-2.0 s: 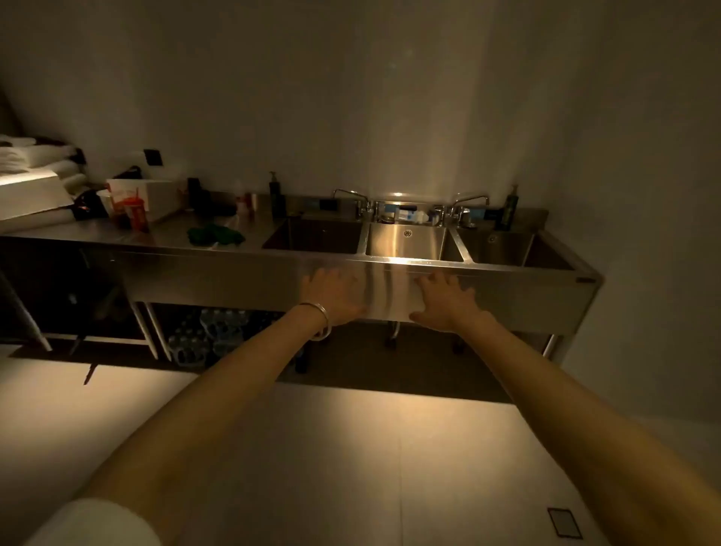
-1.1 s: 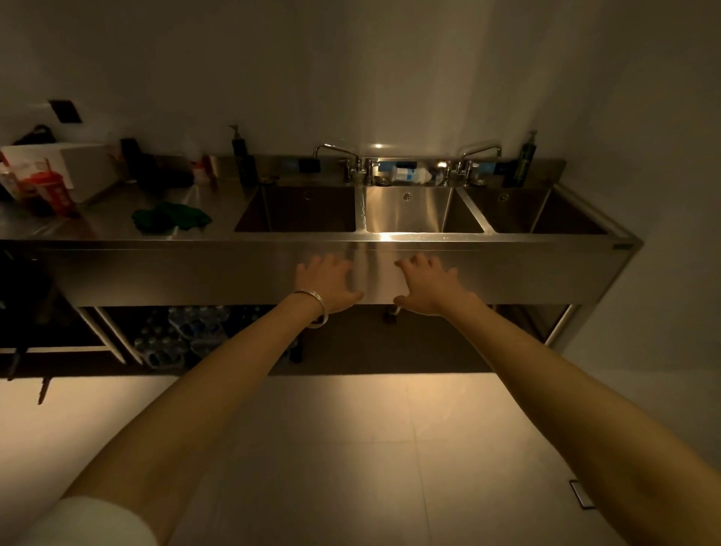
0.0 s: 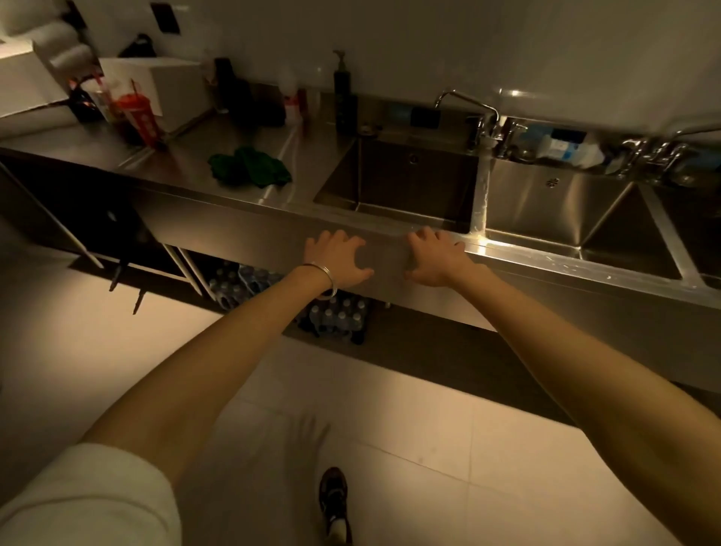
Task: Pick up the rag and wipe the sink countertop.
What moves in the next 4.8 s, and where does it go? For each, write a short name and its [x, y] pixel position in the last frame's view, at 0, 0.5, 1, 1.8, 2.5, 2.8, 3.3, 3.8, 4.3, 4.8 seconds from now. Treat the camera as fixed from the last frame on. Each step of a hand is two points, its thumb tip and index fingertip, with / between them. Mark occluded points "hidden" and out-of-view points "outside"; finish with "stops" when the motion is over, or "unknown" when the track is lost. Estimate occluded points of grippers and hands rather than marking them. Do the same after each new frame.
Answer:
green cleaning rag: [249, 168] [249, 168] [249, 168] [249, 168] [254, 170] [284, 175] [290, 174] [295, 184] [329, 193] [382, 232]
left hand: [373, 269]/[362, 236] [313, 215]/[306, 193] [293, 184]/[287, 169] [248, 159]/[249, 148] [242, 159]/[243, 151] [259, 159]/[266, 151] [266, 167]/[275, 155] [265, 173]/[278, 169] [303, 175]/[317, 174] [359, 207]/[378, 200]
right hand: [403, 272]/[407, 231] [329, 219]/[334, 188] [309, 187]/[314, 166] [262, 165]/[270, 151] [254, 168]/[257, 157] [290, 163]/[288, 154] [269, 180]/[278, 161] [282, 184]/[286, 171] [321, 192]/[327, 180] [366, 227]/[384, 217]

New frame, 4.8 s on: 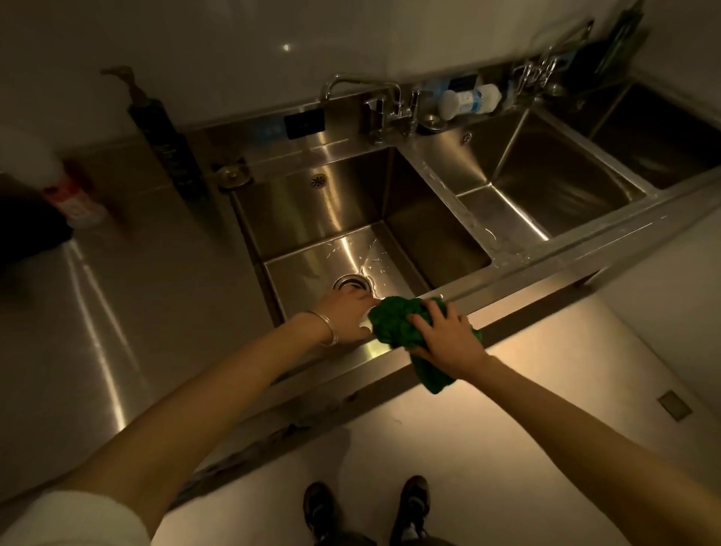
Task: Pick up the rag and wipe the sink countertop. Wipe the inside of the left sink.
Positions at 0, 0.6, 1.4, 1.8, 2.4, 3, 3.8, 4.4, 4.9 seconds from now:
green cleaning rag: [417, 332] [469, 298] [496, 265] [454, 211] [423, 172] [410, 162] [323, 167] [298, 188] [297, 252]
left hand: [374, 325]/[383, 294] [395, 317]/[395, 283] [443, 259]/[446, 230] [422, 216]/[416, 192] [405, 188]/[393, 167] [381, 184]/[367, 162] [293, 219]/[286, 194] [264, 240]/[260, 239] [257, 229]/[252, 221]
right hand: [407, 347]/[408, 313] [452, 301]/[452, 281] [487, 258]/[483, 240] [448, 205]/[438, 192] [413, 164]/[405, 156] [402, 157]/[392, 144] [318, 160]/[311, 144] [318, 203]/[296, 189] [301, 246]/[291, 235]

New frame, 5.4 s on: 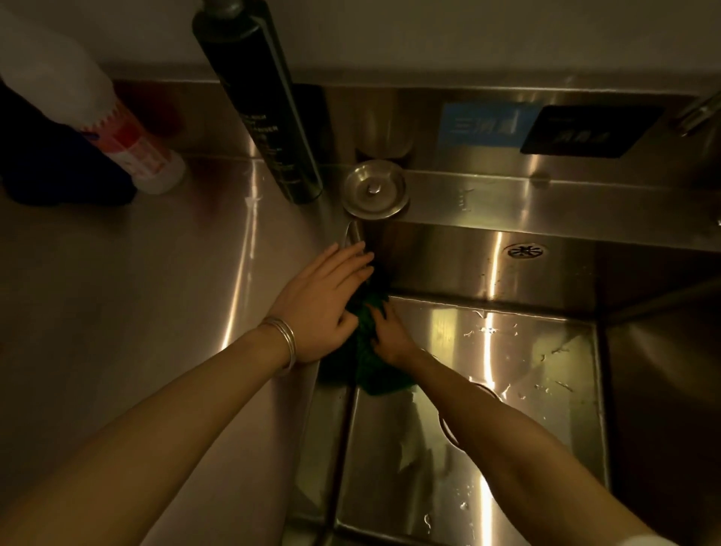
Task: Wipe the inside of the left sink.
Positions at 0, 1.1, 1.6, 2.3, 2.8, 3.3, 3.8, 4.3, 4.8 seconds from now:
green cleaning rag: [375, 343] [365, 370] [352, 403] [335, 503] [355, 541] [346, 488] [399, 371] [434, 325] [430, 335]
left hand: [354, 309]/[371, 263] [347, 301]/[348, 295] [354, 310]/[346, 314] [347, 385]/[334, 382] [347, 383]/[335, 378] [346, 381]/[332, 378] [358, 322]/[344, 322] [363, 301]/[349, 305] [363, 300]/[349, 304]
right hand: [366, 338]/[367, 301] [364, 396]/[364, 362] [353, 459]/[355, 409] [328, 545]/[330, 479] outside/[356, 540] [358, 503]/[338, 478] [367, 419]/[374, 365] [401, 355]/[416, 314] [410, 363]/[422, 322]

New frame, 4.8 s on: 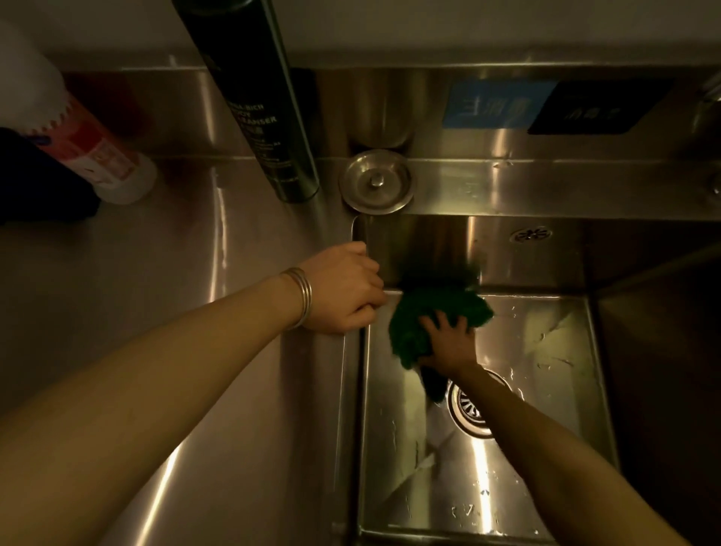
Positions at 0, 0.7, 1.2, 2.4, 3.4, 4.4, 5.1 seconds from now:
green cleaning rag: [433, 326] [456, 311] [476, 287] [517, 220] [589, 253] [512, 318] [440, 365]
left hand: [379, 302]/[362, 307] [380, 303]/[361, 307] [379, 303]/[361, 309] [377, 307]/[361, 313] [390, 332]/[371, 341] [387, 323]/[367, 334] [390, 323]/[370, 339]
right hand: [415, 357]/[423, 314] [467, 324]/[473, 281] [485, 311]/[492, 264] [511, 198]/[533, 141] [601, 290]/[565, 260] [473, 327]/[499, 291] [415, 385]/[410, 347]

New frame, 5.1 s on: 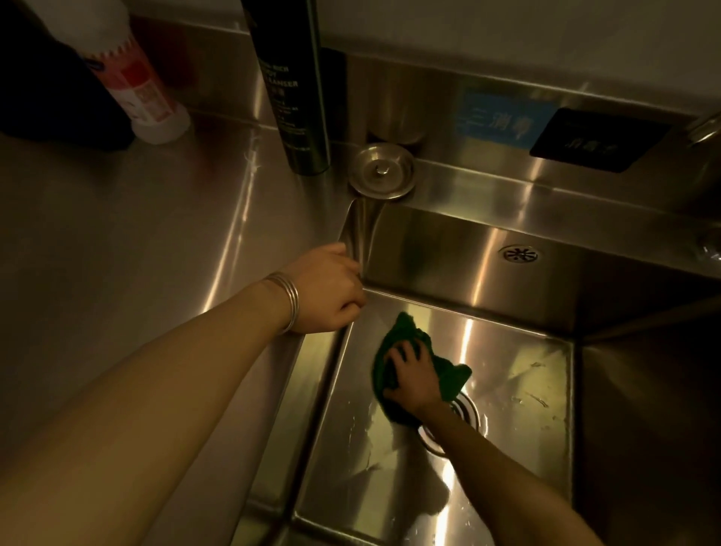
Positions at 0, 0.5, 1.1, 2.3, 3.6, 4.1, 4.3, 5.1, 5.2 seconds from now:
green cleaning rag: [411, 371] [370, 463] [364, 436] [361, 470] [356, 509] outside outside outside outside
left hand: [362, 298]/[341, 310] [362, 313]/[349, 315] [323, 447]/[305, 443] outside outside outside outside outside outside
right hand: [383, 386]/[387, 348] [369, 543]/[350, 476] [351, 471]/[335, 412] [363, 521]/[325, 487] outside/[323, 523] outside outside outside outside

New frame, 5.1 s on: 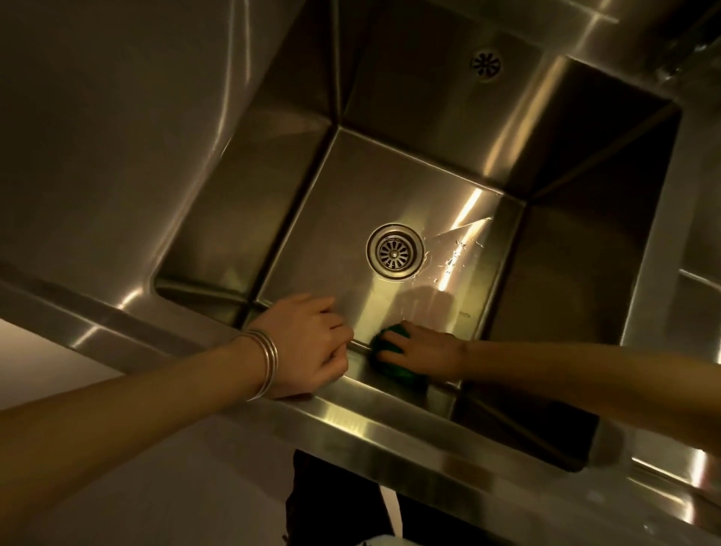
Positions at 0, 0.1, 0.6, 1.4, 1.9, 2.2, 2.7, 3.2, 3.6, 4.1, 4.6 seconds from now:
green cleaning rag: [397, 350] [390, 343] [460, 390] [474, 400] [452, 315] [451, 310] [443, 310] [469, 240] [448, 265] [613, 177] [585, 234]
left hand: [346, 347]/[331, 353] [346, 348]/[328, 353] [359, 351]/[336, 358] [408, 378]/[385, 382] [422, 369]/[408, 353] [403, 355]/[418, 333] [444, 354]/[485, 324] [480, 269]/[513, 243] [450, 286]/[488, 272] [596, 180]/[637, 118] [594, 235]/[620, 187]
right hand: [420, 377]/[384, 350] [404, 364]/[372, 345] [513, 432]/[456, 385] [509, 426]/[449, 401] [499, 328]/[459, 296] [599, 268]/[603, 242] [616, 201]/[608, 172] [623, 199]/[611, 173] [623, 263]/[616, 266] [690, 205]/[700, 158] [680, 193]/[692, 160]

